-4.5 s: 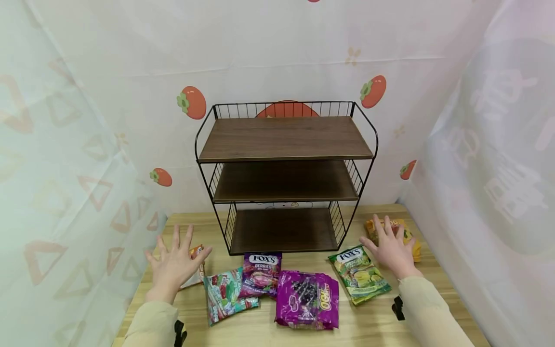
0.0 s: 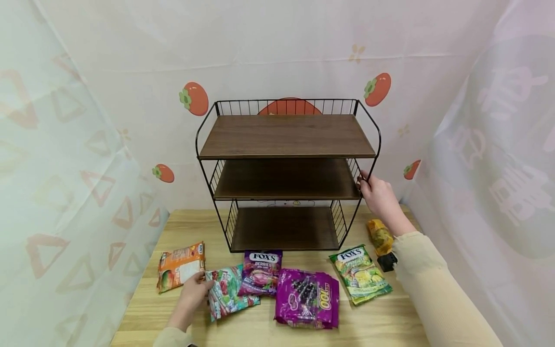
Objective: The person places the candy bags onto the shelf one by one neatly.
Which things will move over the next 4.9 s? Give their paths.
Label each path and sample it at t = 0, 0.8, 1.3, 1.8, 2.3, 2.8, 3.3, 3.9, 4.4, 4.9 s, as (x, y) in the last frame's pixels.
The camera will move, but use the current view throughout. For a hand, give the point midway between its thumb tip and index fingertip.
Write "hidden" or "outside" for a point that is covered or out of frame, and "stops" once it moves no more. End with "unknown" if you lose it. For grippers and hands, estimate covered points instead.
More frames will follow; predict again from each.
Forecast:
teal Fox's mint candy bag: (229, 291) (228, 292) (228, 292) (218, 283) (215, 273) (218, 264) (222, 258) (223, 255) (225, 253) (227, 249)
left hand: (204, 277) (206, 279) (209, 281) (199, 274) (191, 267) (195, 258) (198, 254) (200, 252) (201, 251) (202, 247)

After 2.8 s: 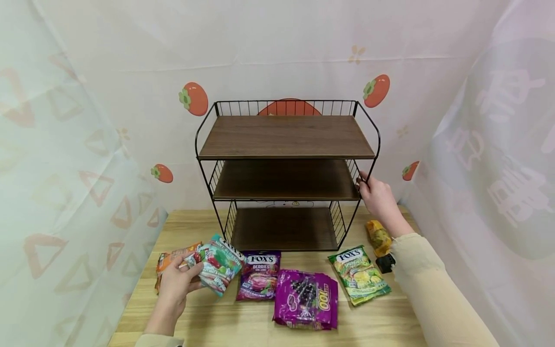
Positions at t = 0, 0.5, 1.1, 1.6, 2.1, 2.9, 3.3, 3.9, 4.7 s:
teal Fox's mint candy bag: (217, 264) (221, 259) (223, 256) (224, 254) (226, 250) (225, 246) (225, 242) (226, 240) (227, 237)
left hand: (193, 258) (197, 254) (199, 253) (200, 251) (201, 248) (200, 244) (199, 242) stops

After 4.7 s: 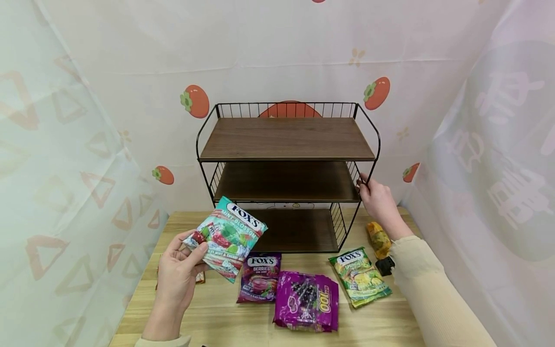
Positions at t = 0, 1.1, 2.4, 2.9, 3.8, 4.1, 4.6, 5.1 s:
teal Fox's mint candy bag: (227, 238) (225, 228) (224, 211) (224, 201) (225, 199) (224, 193) (225, 186) (224, 182)
left hand: (197, 240) (192, 231) (190, 216) (189, 207) (190, 202) (191, 197) (192, 191) (193, 186)
right hand: (359, 179) (359, 179) (359, 180) (359, 179) (355, 199) stops

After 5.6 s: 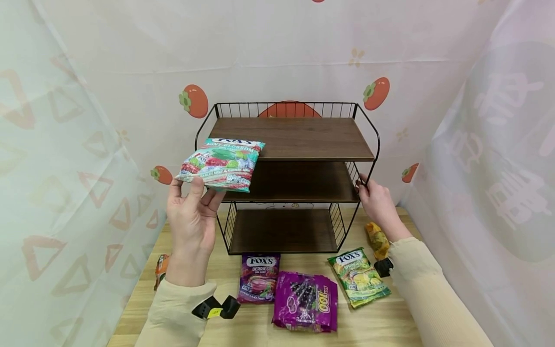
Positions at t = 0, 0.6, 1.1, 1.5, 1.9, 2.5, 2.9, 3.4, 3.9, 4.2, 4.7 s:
teal Fox's mint candy bag: (223, 163) (222, 161) (223, 162) (225, 158) (227, 155) (228, 155) (230, 155) (232, 154) (233, 149) (233, 146) (233, 142)
left hand: (189, 171) (190, 171) (195, 170) (197, 167) (204, 167) (206, 166) (218, 169) (222, 168) (226, 163) (226, 159) (227, 157)

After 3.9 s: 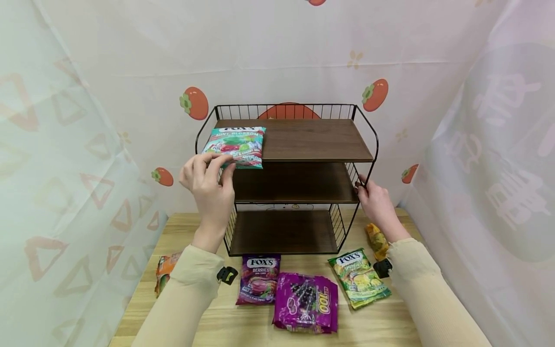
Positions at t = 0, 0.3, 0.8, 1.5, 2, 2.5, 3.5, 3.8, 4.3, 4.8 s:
left hand: (228, 159) (229, 156) (229, 154) (229, 152) (232, 151) (231, 154) (226, 193) (228, 210) (228, 228) (226, 242)

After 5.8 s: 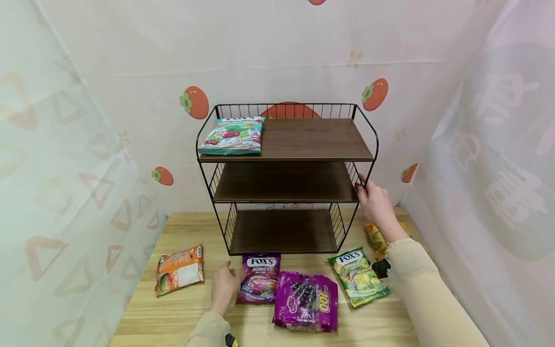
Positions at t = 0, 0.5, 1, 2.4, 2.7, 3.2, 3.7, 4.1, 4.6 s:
purple Fox's berries candy bag: (259, 279) (259, 279) (259, 279) (260, 276) (259, 275) (258, 274) (260, 270) (262, 265) (267, 259)
left hand: (230, 269) (233, 277) (237, 279) (242, 277) (242, 277) (242, 270) (243, 263) (246, 258) (249, 252)

